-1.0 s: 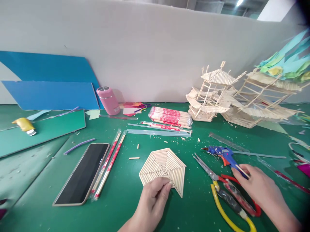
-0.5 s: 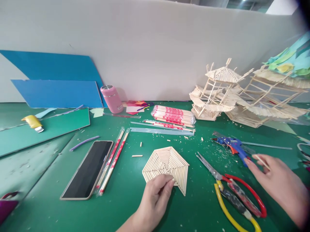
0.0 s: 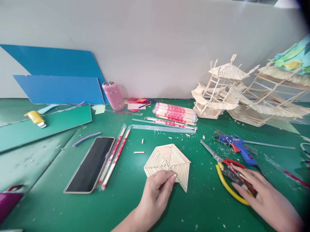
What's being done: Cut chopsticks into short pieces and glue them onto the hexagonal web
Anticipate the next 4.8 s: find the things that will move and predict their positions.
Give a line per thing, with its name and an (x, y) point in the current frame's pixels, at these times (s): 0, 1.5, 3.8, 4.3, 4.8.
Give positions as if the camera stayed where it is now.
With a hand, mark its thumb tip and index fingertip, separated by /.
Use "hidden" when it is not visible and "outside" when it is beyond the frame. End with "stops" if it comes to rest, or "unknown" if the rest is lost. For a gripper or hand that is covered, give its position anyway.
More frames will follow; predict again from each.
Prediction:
red and yellow handled scissors: (230, 171) (233, 170) hidden hidden (227, 163)
long chopstick piece: (241, 178) (206, 165) (206, 168) stops
short chopstick piece: (174, 175) (176, 177) (173, 184) (184, 196) (175, 177)
left hand: (174, 179)/(179, 181) (178, 179)/(181, 185) (178, 187)/(185, 192) (183, 197)/(191, 209) (176, 177)/(179, 183)
right hand: (236, 183)/(234, 168) (209, 162)/(209, 158) unknown

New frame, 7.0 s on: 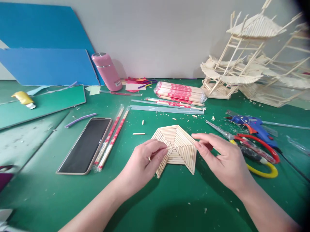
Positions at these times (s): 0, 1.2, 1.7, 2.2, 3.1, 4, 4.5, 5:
blue hot glue gun: (252, 126) (284, 116) hidden hidden (229, 136) stops
short chopstick piece: (167, 149) (160, 141) (169, 150) (183, 172) (184, 171) (173, 167) (173, 166) (173, 164)
left hand: (167, 151)/(170, 155) (160, 144)/(163, 145) (166, 152)/(171, 156) (178, 179)/(179, 180) (177, 179)/(186, 178) (159, 158)/(166, 154) (167, 169)/(170, 160) (167, 166)/(167, 161)
right hand: (198, 145)/(193, 139) (272, 130)/(275, 132) unknown

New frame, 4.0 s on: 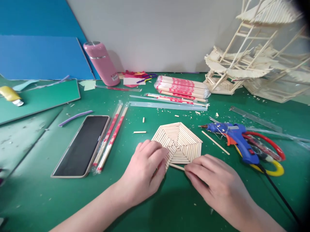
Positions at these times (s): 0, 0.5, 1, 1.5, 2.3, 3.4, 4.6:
blue hot glue gun: (234, 135) (234, 135) (234, 135) (234, 135) (234, 135) (234, 135) (258, 127)
short chopstick piece: (177, 167) (177, 166) (177, 164) (177, 163) (183, 163) (183, 163) (191, 149)
left hand: (162, 158)/(170, 154) (171, 169)/(173, 160) (170, 166)/(170, 160) (172, 161)/(171, 162) (171, 162)/(173, 168) (174, 163)/(177, 164) (196, 152)/(197, 158)
right hand: (191, 170)/(184, 171) (190, 170)/(184, 171) (190, 168)/(183, 167) (189, 167)/(182, 167) (193, 167)/(190, 161) (195, 166)/(189, 169) (267, 139)/(253, 139)

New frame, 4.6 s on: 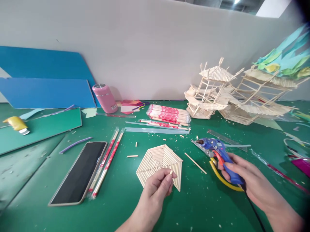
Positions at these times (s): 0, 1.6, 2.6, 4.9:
blue hot glue gun: (219, 152) (229, 148) stops
red and yellow handled scissors: (222, 170) (227, 170) (205, 205) (207, 216)
short chopstick piece: (171, 173) (173, 177) (171, 183) (175, 187)
left hand: (173, 175)/(176, 180) (175, 178)/(179, 186) (174, 185)/(179, 186) (177, 189)/(183, 200)
right hand: (224, 162)/(219, 161) (232, 179)/(227, 165) (210, 229)/(203, 187) outside/(204, 199)

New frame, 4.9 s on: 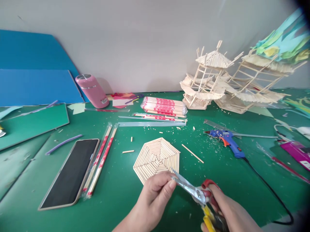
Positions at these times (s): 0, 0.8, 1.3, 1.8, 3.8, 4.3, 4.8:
blue hot glue gun: (226, 138) (226, 138) (226, 138) (226, 138) hidden (197, 185) (193, 186)
red and yellow handled scissors: (204, 202) (215, 178) (220, 166) (218, 164) stops
short chopstick piece: (173, 180) (172, 179) (179, 180) (175, 176) (153, 164) (150, 160) (150, 160)
left hand: (175, 182)/(182, 192) (174, 182)/(178, 194) (176, 185)/(183, 184) (173, 182)/(179, 178) (151, 168)/(157, 169) (149, 163)/(156, 167) (149, 163)/(156, 164)

